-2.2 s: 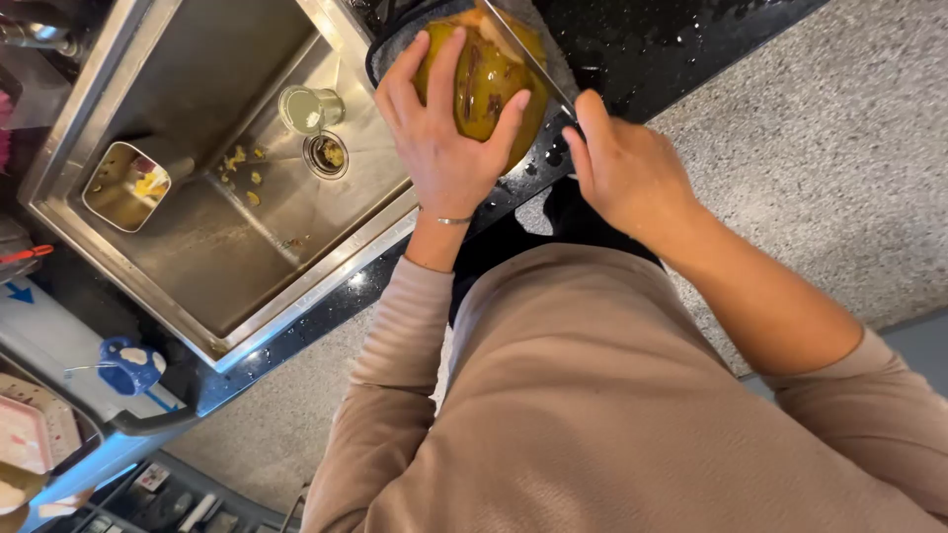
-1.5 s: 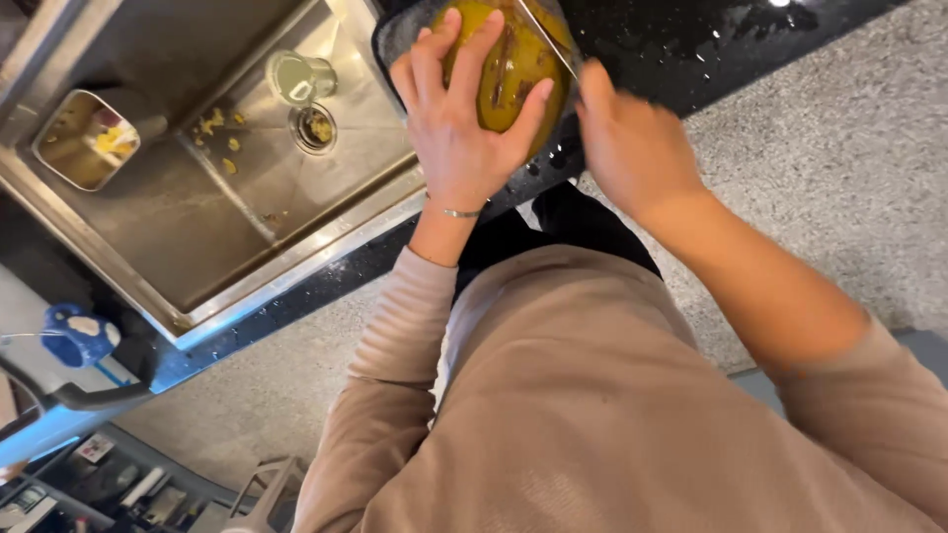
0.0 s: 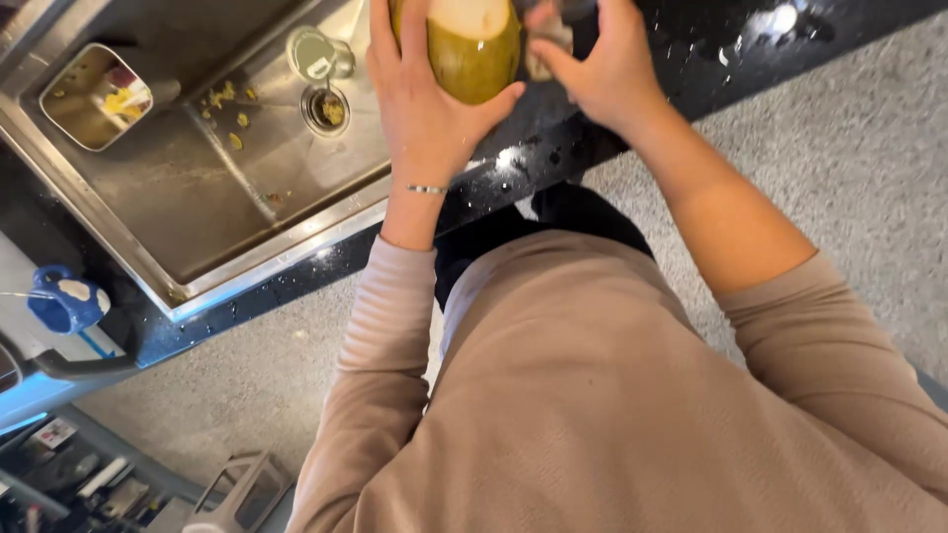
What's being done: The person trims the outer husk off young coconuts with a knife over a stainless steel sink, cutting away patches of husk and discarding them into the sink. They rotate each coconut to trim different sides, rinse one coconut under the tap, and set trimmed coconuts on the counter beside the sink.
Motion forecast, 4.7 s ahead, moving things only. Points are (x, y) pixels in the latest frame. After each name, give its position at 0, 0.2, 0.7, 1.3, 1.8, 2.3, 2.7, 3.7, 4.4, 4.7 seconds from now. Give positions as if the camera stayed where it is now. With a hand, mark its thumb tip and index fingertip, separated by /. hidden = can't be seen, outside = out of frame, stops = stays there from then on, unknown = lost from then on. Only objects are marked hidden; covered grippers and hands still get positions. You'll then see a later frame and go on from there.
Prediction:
young green coconut: (467, 37) (469, 46) (367, 106) (513, 25) (494, 11) (497, 7) (506, 5) (474, 27) (475, 35) (487, 48)
large black-handled knife: (578, 9) (570, 10) outside (625, 2) (573, 24) (557, 13) (564, 8) (562, 26) (552, 40) (578, 69)
small coconut husk scrap: (545, 47) (549, 55) (634, 25) hidden hidden hidden hidden hidden hidden hidden
left hand: (514, 87)/outside (508, 90)/(431, 6) (361, 142)/(304, 102) (558, 72)/outside (543, 42)/outside (548, 39)/outside (545, 31)/outside (489, 57)/outside (505, 48)/outside (510, 42)/outside
right hand: (535, 42)/(555, 9) (547, 40)/(562, 22) outside (634, 58)/(656, 21) (593, 94)/(614, 76) (594, 81)/(607, 64) (589, 68)/(604, 47) (567, 69)/(587, 49) (581, 104)/(599, 85) (603, 113)/(621, 82)

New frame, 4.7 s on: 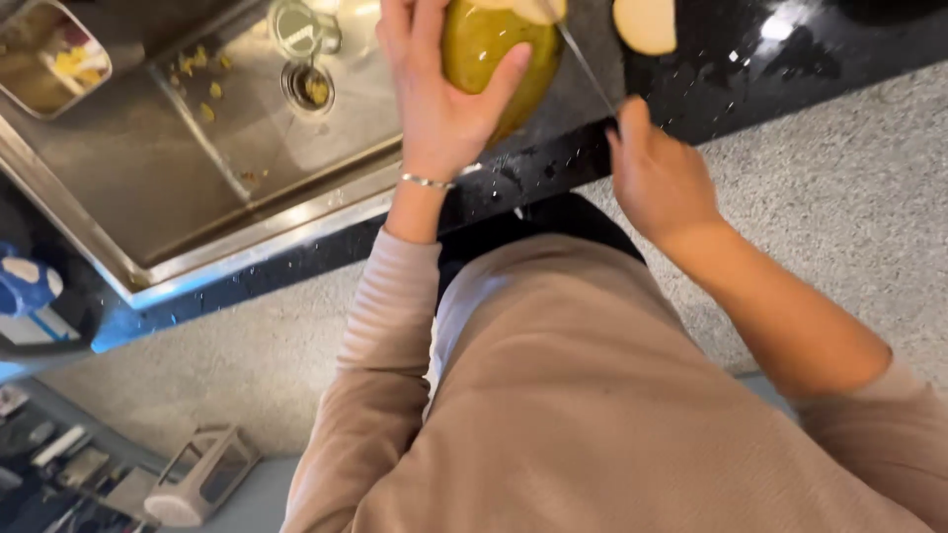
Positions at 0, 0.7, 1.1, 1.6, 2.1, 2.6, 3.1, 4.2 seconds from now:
young green coconut: (499, 53) (482, 63) (473, 68) (507, 73) (500, 41) (496, 43) (509, 63) (480, 101)
large black-handled knife: (588, 74) (598, 52) (635, 45) (639, 58) (566, 37) (559, 50) (580, 85) (615, 69)
right hand: (612, 122)/(633, 91) (596, 92)/(622, 49) (613, 76)/(637, 48) (632, 82)/(641, 36) (588, 120)/(608, 103) (586, 116)/(605, 92) (592, 136)/(609, 116) (604, 100)/(621, 60)

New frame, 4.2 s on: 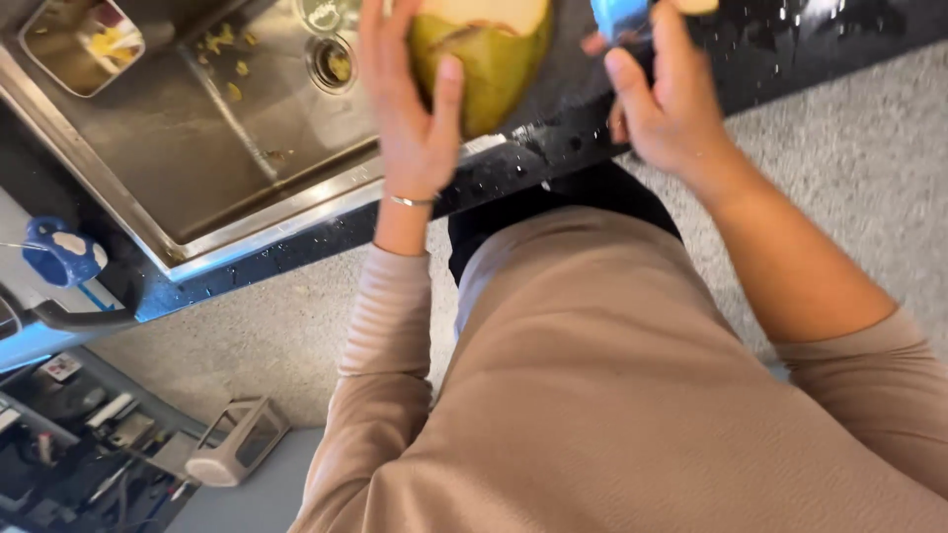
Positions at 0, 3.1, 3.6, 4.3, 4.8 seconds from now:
young green coconut: (477, 50) (520, 58) (498, 67) (516, 61) outside
large black-handled knife: (619, 18) hidden hidden (654, 19) outside
left hand: (465, 71)/(400, 6) (542, 51)/(485, 24) (515, 61)/(462, 22) (523, 99)/(472, 7) (570, 41)/outside
right hand: (607, 52)/(625, 8) (614, 78)/(624, 62) (626, 60)/(634, 54) (637, 59)/(652, 43) (613, 77)/(635, 55)

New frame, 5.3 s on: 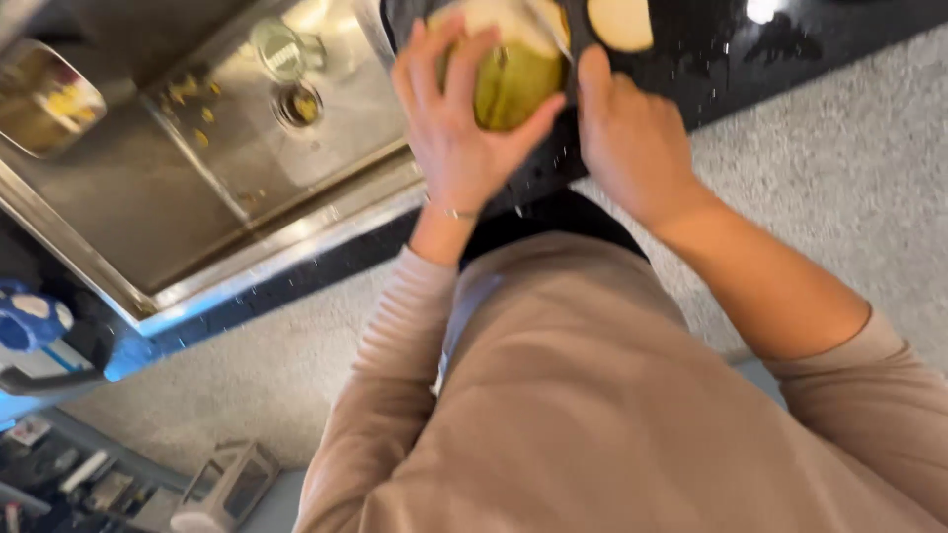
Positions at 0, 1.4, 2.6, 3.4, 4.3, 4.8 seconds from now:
young green coconut: (507, 62) (511, 129) (478, 88) hidden (481, 150) (527, 104)
large black-handled knife: (557, 41) (631, 74) (558, 52) (606, 79) (592, 89) (635, 44)
left hand: (556, 100)/(499, 39) (526, 194)/(461, 115) (529, 116)/(473, 53) unknown
right hand: (596, 117)/(607, 100) (617, 120)/(614, 80) (564, 124)/(584, 106) (599, 110)/(612, 77) (592, 144)/(582, 113) (634, 95)/(623, 54)

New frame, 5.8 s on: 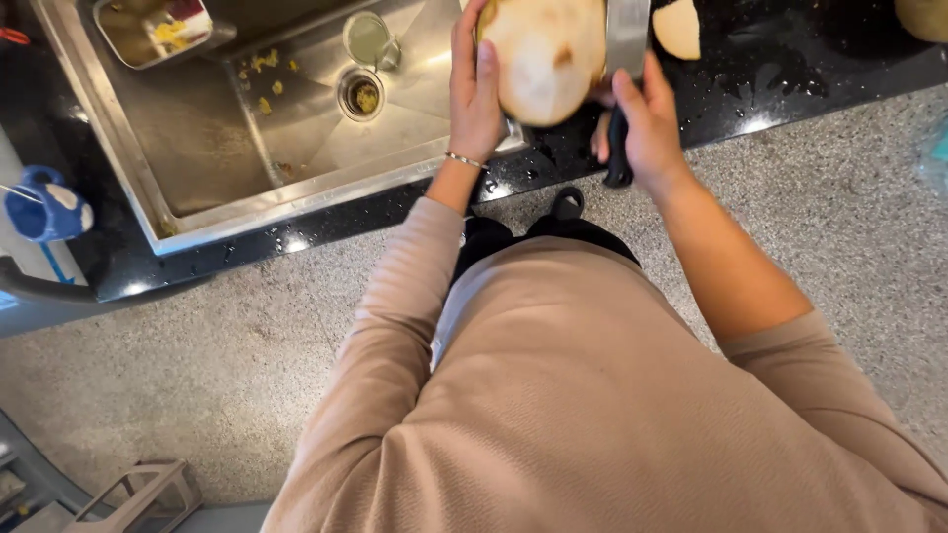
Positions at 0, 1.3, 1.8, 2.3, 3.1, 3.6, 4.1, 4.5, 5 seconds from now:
young green coconut: (542, 50) (364, 63) (358, 67) (458, 86) (559, 50) stops
large black-handled knife: (627, 44) (579, 38) stops
pale coconut husk slice: (677, 28) (677, 28) (677, 28) (677, 28) (677, 28) (677, 28) (677, 28) outside outside
coconut husk pieces: hidden (475, 92) (516, 50) (561, 5) hidden hidden outside outside outside
left hand: (515, 60)/(475, 2) (331, 59)/(374, 31) (332, 59)/(368, 36) (410, 86)/(425, 65) (453, 91)/(416, 65) outside outside outside outside
right hand: (621, 71)/(616, 55) (504, 112)/(508, 75) unknown

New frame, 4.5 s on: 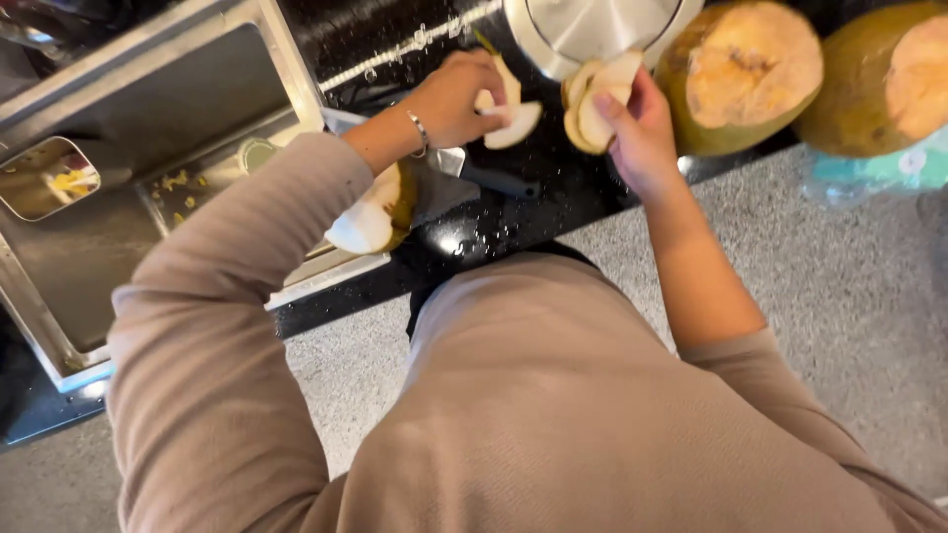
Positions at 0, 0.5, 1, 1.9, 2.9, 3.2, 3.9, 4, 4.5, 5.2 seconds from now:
young green coconut: (373, 210) (373, 210) (373, 210) (373, 210) (49, 279) (41, 294) (109, 168) (108, 154) (104, 63) outside
pale coconut husk slice: (512, 124) (516, 63) hidden hidden hidden hidden hidden hidden hidden hidden
coconut husk pieces: (598, 101) (544, 108) outside hidden hidden hidden hidden hidden hidden hidden
pale coconut husk slice: (502, 83) (522, 79) hidden hidden hidden hidden hidden hidden hidden hidden
round steel swing bin lid: (600, 18) (600, 18) outside outside outside outside outside outside outside hidden
left hand: (496, 132)/(490, 116) (527, 72)/(504, 46) outside (9, 141)/(43, 118) (67, 320)/(94, 256) (69, 320)/(80, 279) (119, 183)/(138, 180) (120, 162)/(137, 165) (72, 55)/(60, 26) (2, 98)/(58, 100)
right hand: (597, 94)/(603, 59) (543, 101)/(545, 57) (553, 7)/outside (340, 205)/(306, 91) (74, 214)/(58, 174) (88, 75)/(79, 30) (124, 61)/(122, 11) (129, 44)/(149, 43) (142, 24)/(111, 35) outside

